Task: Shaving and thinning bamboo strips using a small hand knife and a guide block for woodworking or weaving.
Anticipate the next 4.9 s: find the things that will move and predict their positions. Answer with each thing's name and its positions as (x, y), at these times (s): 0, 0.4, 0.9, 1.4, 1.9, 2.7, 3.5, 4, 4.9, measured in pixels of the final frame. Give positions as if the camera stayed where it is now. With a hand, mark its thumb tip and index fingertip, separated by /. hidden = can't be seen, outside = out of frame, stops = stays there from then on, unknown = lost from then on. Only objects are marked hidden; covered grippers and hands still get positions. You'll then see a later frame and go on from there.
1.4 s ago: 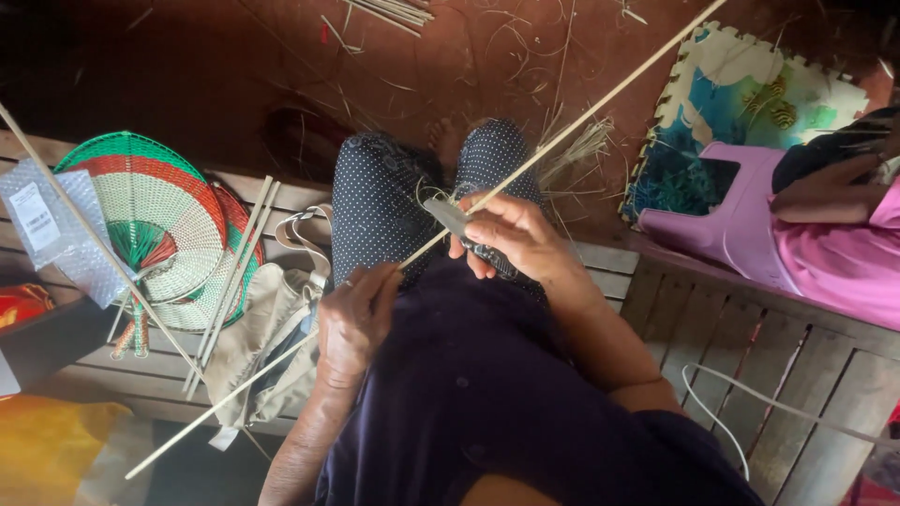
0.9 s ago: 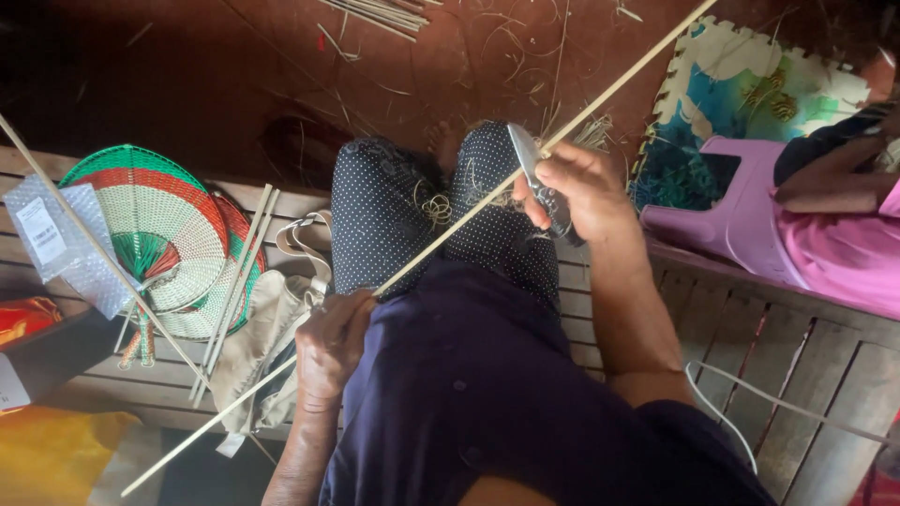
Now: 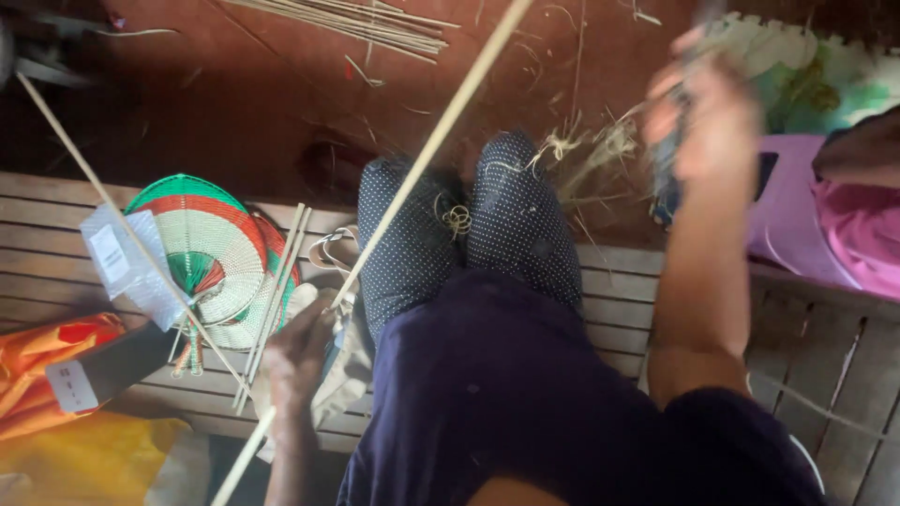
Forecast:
long bamboo strip: (373, 246) (450, 234) (456, 250) (442, 258) (369, 255) (341, 191) (442, 230) (458, 219) (428, 226)
small knife with dark handle: (678, 119) (475, 235) (536, 199) (580, 162) (714, 90) (464, 210) (480, 214) (499, 197) (680, 75)
left hand: (329, 316)/(330, 301) (422, 270)/(427, 254) (391, 315)/(398, 300) (362, 336)/(370, 317) (287, 356)/(293, 338) (370, 173)/(388, 189) (433, 249)/(445, 246) (430, 260)/(442, 254) (280, 349)/(293, 344)
right hand: (682, 70)/(670, 61) (472, 231)/(451, 200) (540, 188)/(515, 182) (579, 150)/(562, 153) (725, 47)/(714, 32) (459, 188)/(441, 169) (474, 195)/(461, 195) (498, 187)/(482, 191) (680, 35)/(663, 29)

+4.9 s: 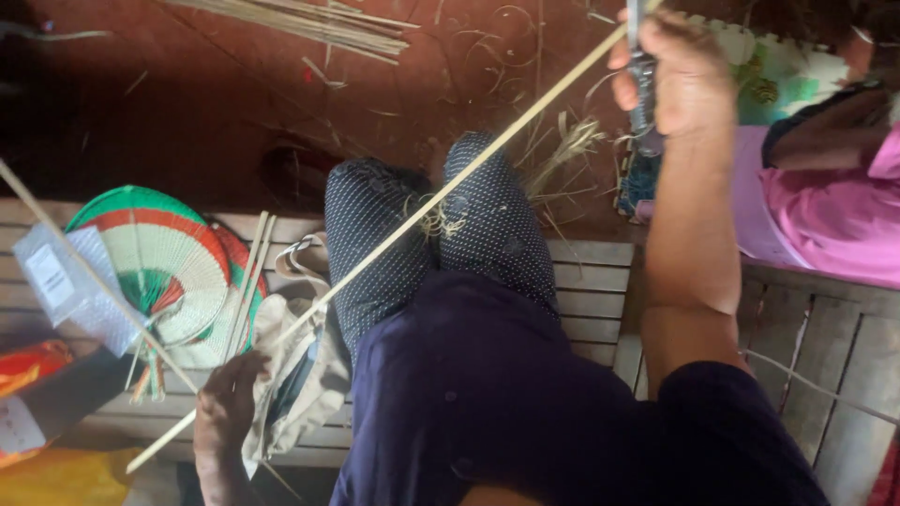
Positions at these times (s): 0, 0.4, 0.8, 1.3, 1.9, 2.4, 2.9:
long bamboo strip: (401, 229) (411, 240) (401, 247) (387, 263) (376, 247) (429, 241) (419, 267)
small knife with dark handle: (640, 70) (512, 144) (459, 219) (523, 156) (493, 193) (453, 241) (515, 167)
left hand: (253, 366)/(267, 360) (364, 302)/(364, 295) (378, 280)/(373, 276) (349, 307)/(346, 304) (364, 275)/(369, 267) (399, 290)/(403, 276) (373, 330)/(375, 317)
right hand: (638, 31)/(621, 25) (501, 132)/(498, 156) (454, 204)/(436, 203) (519, 136)/(512, 146) (497, 159)/(470, 174) (445, 226)/(430, 239) (511, 144)/(505, 161)

